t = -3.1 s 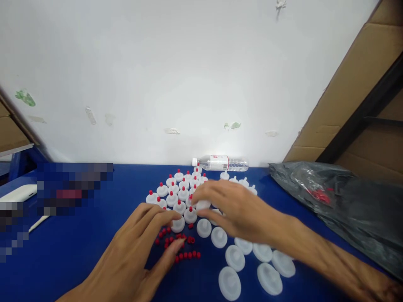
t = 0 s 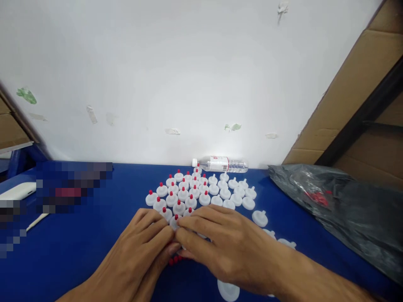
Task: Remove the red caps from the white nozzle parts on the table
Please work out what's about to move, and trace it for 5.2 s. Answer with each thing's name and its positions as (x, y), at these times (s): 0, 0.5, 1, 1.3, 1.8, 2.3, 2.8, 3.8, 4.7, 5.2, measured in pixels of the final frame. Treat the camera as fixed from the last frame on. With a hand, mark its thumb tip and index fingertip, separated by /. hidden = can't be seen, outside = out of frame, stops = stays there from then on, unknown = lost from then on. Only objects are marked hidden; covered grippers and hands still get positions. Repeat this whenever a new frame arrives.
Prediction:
white plastic nozzle part: (206, 197) (214, 189) (202, 212) stops
white plastic nozzle part: (205, 199) (205, 199) (205, 199) (205, 199) (205, 199) (207, 204) (187, 251) (205, 199) stops
white plastic nozzle part: hidden hidden hidden hidden hidden hidden (204, 188) (204, 188) (187, 235) (167, 223)
left hand: (172, 238)/(172, 257) (160, 223)/(158, 240) (171, 236)/(187, 238) (173, 241)/(194, 239) (172, 237)/(193, 233) (168, 229)/(177, 223) (164, 250)/(177, 258) (178, 243)/(199, 238) (172, 240)/(182, 235) (153, 226)/(166, 230)
right hand: (183, 239)/(177, 235) (211, 193)/(207, 188) (200, 210)/(201, 208) (200, 208)/(202, 207) (206, 196)/(204, 199) (199, 209)/(196, 204) (185, 256)/(181, 270) (206, 193)/(202, 195) (185, 240)/(182, 255) (170, 233)/(169, 249)

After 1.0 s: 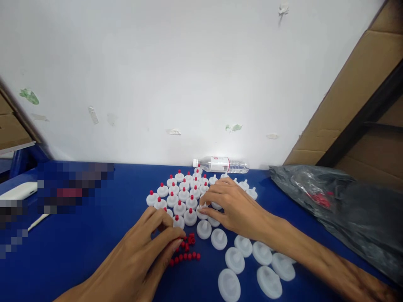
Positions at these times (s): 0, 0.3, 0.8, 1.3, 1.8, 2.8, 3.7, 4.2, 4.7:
white plastic nozzle part: (205, 199) (205, 199) (205, 200) (207, 204) (187, 252) (205, 200) stops
white plastic nozzle part: hidden hidden hidden hidden (204, 189) (204, 189) (188, 236) (167, 223) (214, 178)
left hand: (171, 237)/(187, 239) (173, 242)/(194, 240) (172, 238)/(193, 233) (168, 230)/(177, 223) (164, 251)/(177, 259) (179, 243)/(199, 238) (173, 241)/(182, 236) (154, 226)/(166, 230) (164, 242)/(175, 244)
right hand: (200, 211)/(201, 208) (200, 209)/(202, 207) (206, 196)/(204, 200) (200, 210)/(196, 205) (185, 257)/(181, 270) (206, 194)/(202, 195) (185, 240)/(182, 256) (170, 234)/(169, 249) (218, 171)/(212, 168)

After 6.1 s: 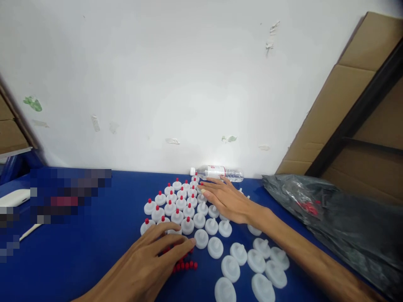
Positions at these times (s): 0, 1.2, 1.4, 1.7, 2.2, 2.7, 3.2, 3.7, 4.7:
white plastic nozzle part: (202, 190) (197, 215) (213, 181) hidden hidden hidden hidden hidden hidden
white plastic nozzle part: hidden hidden hidden hidden (202, 190) (190, 211) (183, 241) (194, 216) hidden
white plastic nozzle part: (174, 231) (174, 231) (174, 231) (174, 231) (174, 231) (174, 231) (168, 228) (162, 226) (177, 235)
white plastic nozzle part: (188, 226) (188, 226) (188, 226) (188, 226) (188, 226) (188, 226) (188, 226) (188, 226) (179, 220)
right hand: (205, 193)/(196, 189) (195, 223)/(191, 233) (209, 183)/(205, 180) (204, 194)/(196, 184) (207, 193)/(198, 185) (187, 222)/(181, 211) (171, 260)/(182, 242) (187, 226)/(185, 221) (180, 228)/(177, 225)

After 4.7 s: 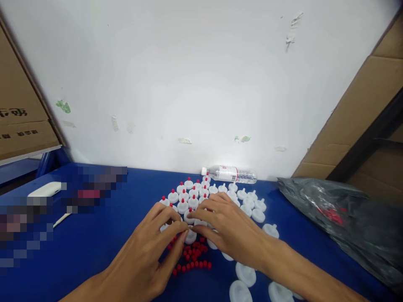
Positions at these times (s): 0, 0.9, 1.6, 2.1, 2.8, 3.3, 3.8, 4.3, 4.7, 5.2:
white plastic nozzle part: (192, 218) (201, 212) (196, 236) (208, 216) (207, 216) (199, 225) (201, 222) (200, 226) stops
white plastic nozzle part: hidden hidden hidden hidden hidden hidden hidden hidden (175, 222) (189, 219)
left hand: (180, 230)/(190, 235) (188, 244)/(198, 251) (183, 236)/(188, 252) (178, 225)/(186, 232) (182, 231)/(194, 228) (182, 233)/(193, 240) (186, 241)/(192, 251) (192, 251)/(198, 258) (176, 218)/(184, 216) (180, 223)/(183, 224)
right hand: (194, 226)/(190, 223) (205, 213)/(201, 214) (188, 249)/(193, 240) (203, 219)/(203, 216) (206, 214)/(209, 215) (199, 222)/(201, 225) (203, 216)/(205, 222) (200, 221)/(203, 225) (206, 208)/(207, 215) (190, 242)/(185, 214)

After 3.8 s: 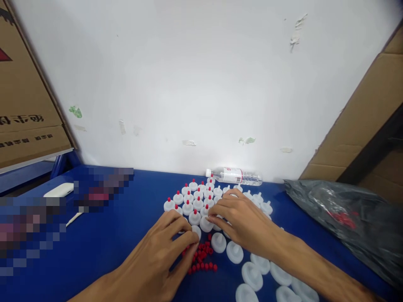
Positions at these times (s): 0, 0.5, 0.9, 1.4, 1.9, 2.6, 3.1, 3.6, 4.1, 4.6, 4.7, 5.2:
white plastic nozzle part: hidden hidden (181, 224) (195, 221) (195, 234) (225, 205) hidden hidden hidden hidden hidden hidden
white plastic nozzle part: hidden hidden hidden hidden hidden hidden (168, 222) (187, 223) (197, 249) (238, 193) (242, 204) (241, 205)
left hand: (192, 242)/(199, 252) (198, 252)/(204, 259) (181, 220)/(189, 217) (186, 224)/(189, 225) (181, 233)/(188, 247) (185, 223)/(182, 238) (178, 217)/(176, 222) (178, 221)/(179, 227) unknown
right hand: (208, 218)/(210, 223) (206, 222)/(208, 227) (211, 210)/(212, 217) (196, 244)/(191, 215) (196, 238)/(194, 230) (224, 211)/(219, 210) (231, 272)/(227, 273) (206, 237)/(199, 209) (191, 259)/(198, 247) (237, 196)/(235, 192) (241, 206)/(240, 202) (259, 225)/(257, 225)

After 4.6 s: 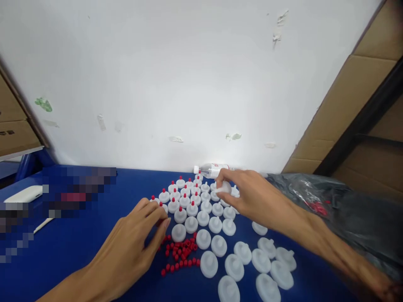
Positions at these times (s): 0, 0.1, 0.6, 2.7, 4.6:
white plastic nozzle part: (223, 190) (227, 200) (226, 201) hidden hidden
white plastic nozzle part: hidden hidden hidden (160, 211) (201, 280)
left hand: (167, 220)/(163, 229) (169, 224)/(170, 230) (169, 224)/(177, 214) unknown
right hand: (221, 193)/(219, 189) (224, 202)/(224, 198) (242, 219)/(240, 219) (238, 201)/(235, 193) (197, 293)/(196, 268)

